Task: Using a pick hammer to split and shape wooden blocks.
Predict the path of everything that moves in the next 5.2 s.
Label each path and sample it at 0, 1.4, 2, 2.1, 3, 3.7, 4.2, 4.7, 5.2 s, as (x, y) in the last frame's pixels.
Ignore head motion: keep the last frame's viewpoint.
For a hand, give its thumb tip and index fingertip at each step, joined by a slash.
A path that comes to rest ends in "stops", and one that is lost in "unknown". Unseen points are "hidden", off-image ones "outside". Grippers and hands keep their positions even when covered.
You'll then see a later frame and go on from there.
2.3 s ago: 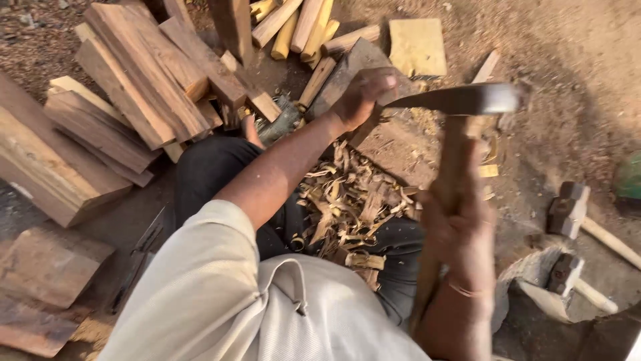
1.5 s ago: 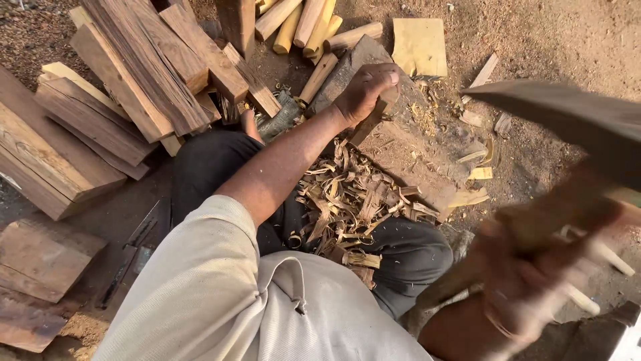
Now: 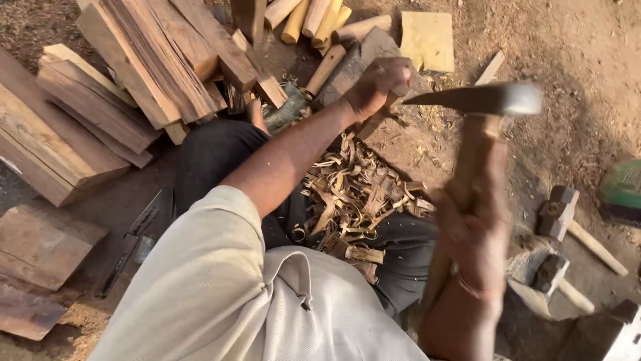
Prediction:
pick hammer with wooden handle: (478, 142) (552, 151) (421, 145) (435, 142) (475, 151) (407, 147) (399, 162) (574, 233) (422, 157)
short brown wooden stake: (379, 112) (373, 106) (375, 108) (378, 113) (377, 105) (386, 96) (383, 98) (379, 101) (377, 100)
left hand: (400, 73)/(398, 84) (401, 75)/(399, 86) (395, 65)/(398, 80) (400, 73)/(399, 84) (396, 65)/(394, 80) (387, 56)/(392, 72) (393, 60)/(396, 78) (390, 62)/(394, 80) (400, 64)/(398, 68)
right hand: (443, 196)/(494, 149) (459, 198)/(480, 176) (409, 187)/(446, 136) (420, 190)/(459, 141) (416, 199)/(449, 150) (402, 193)/(427, 147) (403, 198)/(413, 167) (494, 242)/(513, 220) (407, 199)/(435, 155)

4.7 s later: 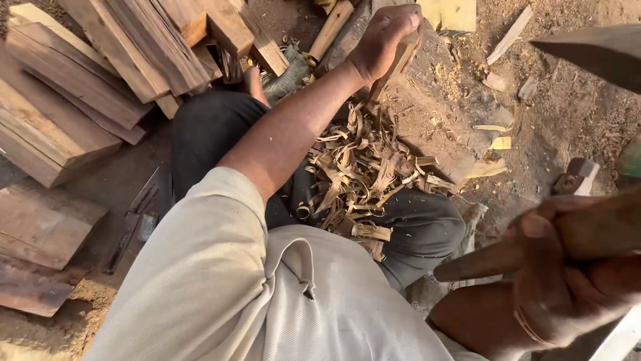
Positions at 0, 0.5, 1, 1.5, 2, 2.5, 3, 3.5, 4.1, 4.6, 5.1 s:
pick hammer with wooden handle: (606, 221) (440, 131) (418, 136) (417, 139) (425, 138) (432, 135) (438, 127) (417, 136) (504, 154) (430, 141) (435, 145)
short brown wooden stake: (395, 66) (392, 65) (391, 72) (386, 69) (393, 66) (394, 74) (393, 75) (389, 80) (393, 83) (394, 58) (398, 61)
left hand: (411, 20)/(412, 42) (422, 23)/(418, 28) (428, 23)/(418, 31) (418, 15)/(412, 22) outside/(422, 35) (438, 31)/(424, 29) (439, 32)/(422, 35) (433, 33)/(415, 39) (442, 32)/(422, 27) outside/(431, 5) outside/(424, 23)
right hand: (513, 226)/(537, 203) (420, 177)/(455, 129) (416, 177)/(439, 127) (409, 175)/(435, 130) (409, 181)/(442, 132) (416, 181)/(450, 131) (426, 169)/(466, 122) (406, 174)/(433, 126) (449, 191)/(515, 151) (409, 179)/(447, 136) (409, 181)/(450, 137)

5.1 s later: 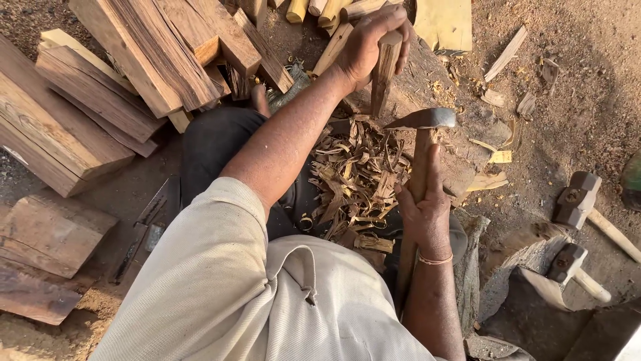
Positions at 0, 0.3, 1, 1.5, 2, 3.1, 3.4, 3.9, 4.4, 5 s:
pick hammer with wooden handle: (423, 152) (419, 152) (440, 133) (432, 137) (415, 147) (419, 151) (510, 150) (531, 164) (533, 172) (425, 144)
short brown wooden stake: (384, 75) (389, 77) (384, 77) (389, 79) (379, 86) (387, 88) (378, 82) (379, 77) (378, 79) (372, 78)
left hand: (397, 14)/(406, 41) (406, 32)/(412, 42) (405, 35)/(403, 42) (410, 51)/(410, 53) (402, 38)/(398, 45) (400, 31)/(400, 48) (407, 36)/(401, 54) (405, 26)/(404, 52) (404, 28)/(404, 51) (400, 24)/(395, 62)
right hand: (400, 188)/(437, 145) (402, 187)/(435, 142) (416, 177)/(454, 133) (410, 182)/(446, 133) (401, 190)/(428, 138) (411, 181)/(439, 130) (453, 192)/(519, 150) (465, 200)/(557, 169) (458, 203)/(533, 175) (414, 189)/(438, 138)

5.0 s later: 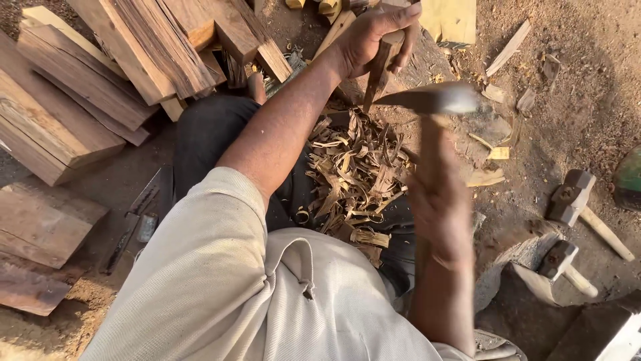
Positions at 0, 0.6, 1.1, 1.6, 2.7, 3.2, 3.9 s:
pick hammer with wooden handle: (433, 140) (432, 146) (498, 131) (459, 116) (471, 120) (477, 128) (422, 123)
short brown wooden stake: (381, 70) (399, 72) (396, 74) (395, 73) (392, 71) (388, 66) (391, 62)
left hand: (413, 14)/(405, 54) (430, 32)/(428, 41) (429, 33)/(426, 47) (427, 33)/(422, 48) (424, 29)/(420, 44) (419, 21)/(413, 38) (414, 23)/(413, 40)
right hand: (420, 186)/(447, 135) (412, 178)/(450, 133) (459, 173)/(548, 122) (441, 163)/(502, 104) (440, 166)/(503, 113) (434, 172)/(492, 123) (410, 162)/(439, 109)

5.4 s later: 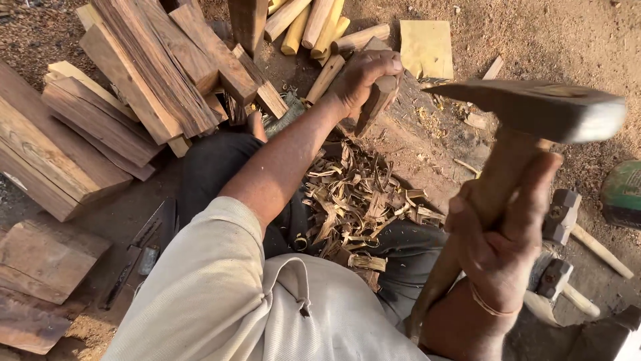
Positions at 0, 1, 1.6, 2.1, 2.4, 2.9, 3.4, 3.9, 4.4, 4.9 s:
pick hammer with wooden handle: (509, 165) (462, 154) (414, 149) (443, 162) (444, 155) (472, 158) (444, 165) (426, 156) (402, 159) (444, 139)
left hand: (396, 65)/(395, 79) (396, 76)/(387, 88) (391, 77)/(383, 88) (388, 65)/(385, 80) (391, 64)/(384, 76) (387, 57)/(383, 74) (387, 57)/(385, 76) (380, 54)/(379, 69) (387, 44)/(393, 68) (398, 76)/(396, 87)
right hand: (453, 202)/(525, 150) (430, 192)/(490, 145) (404, 187)/(432, 134) (416, 200)/(460, 150) (414, 195)/(452, 150) (427, 193)/(485, 146) (414, 198)/(457, 147) (411, 198)/(450, 152) (391, 195)/(419, 146) (434, 184)/(491, 129)

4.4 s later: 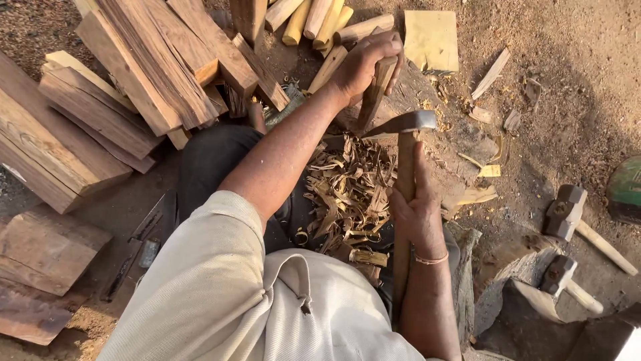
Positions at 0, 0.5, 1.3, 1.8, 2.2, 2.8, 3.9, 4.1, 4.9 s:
pick hammer with wooden handle: (407, 156) (450, 137) (469, 145) (455, 141) (444, 140) (483, 152) (453, 136) (524, 157) (467, 137)
short brown wooden stake: (376, 92) (374, 110) (375, 98) (372, 104) (378, 99) (374, 99) (375, 107) stops
left hand: (394, 39)/(399, 63) (404, 72)/(402, 83) (398, 67)/(397, 73) (403, 66)/(399, 76) (401, 57)/(401, 62) (402, 64)/(400, 72) (404, 75)/(400, 85) stops
right hand: (394, 193)/(424, 143) (439, 182)/(498, 127) (426, 184)/(480, 135) (425, 182)/(471, 137) (418, 180)/(467, 131) (434, 190)/(492, 143) (436, 181)/(490, 129) (456, 197)/(549, 148) (436, 182)/(490, 135)

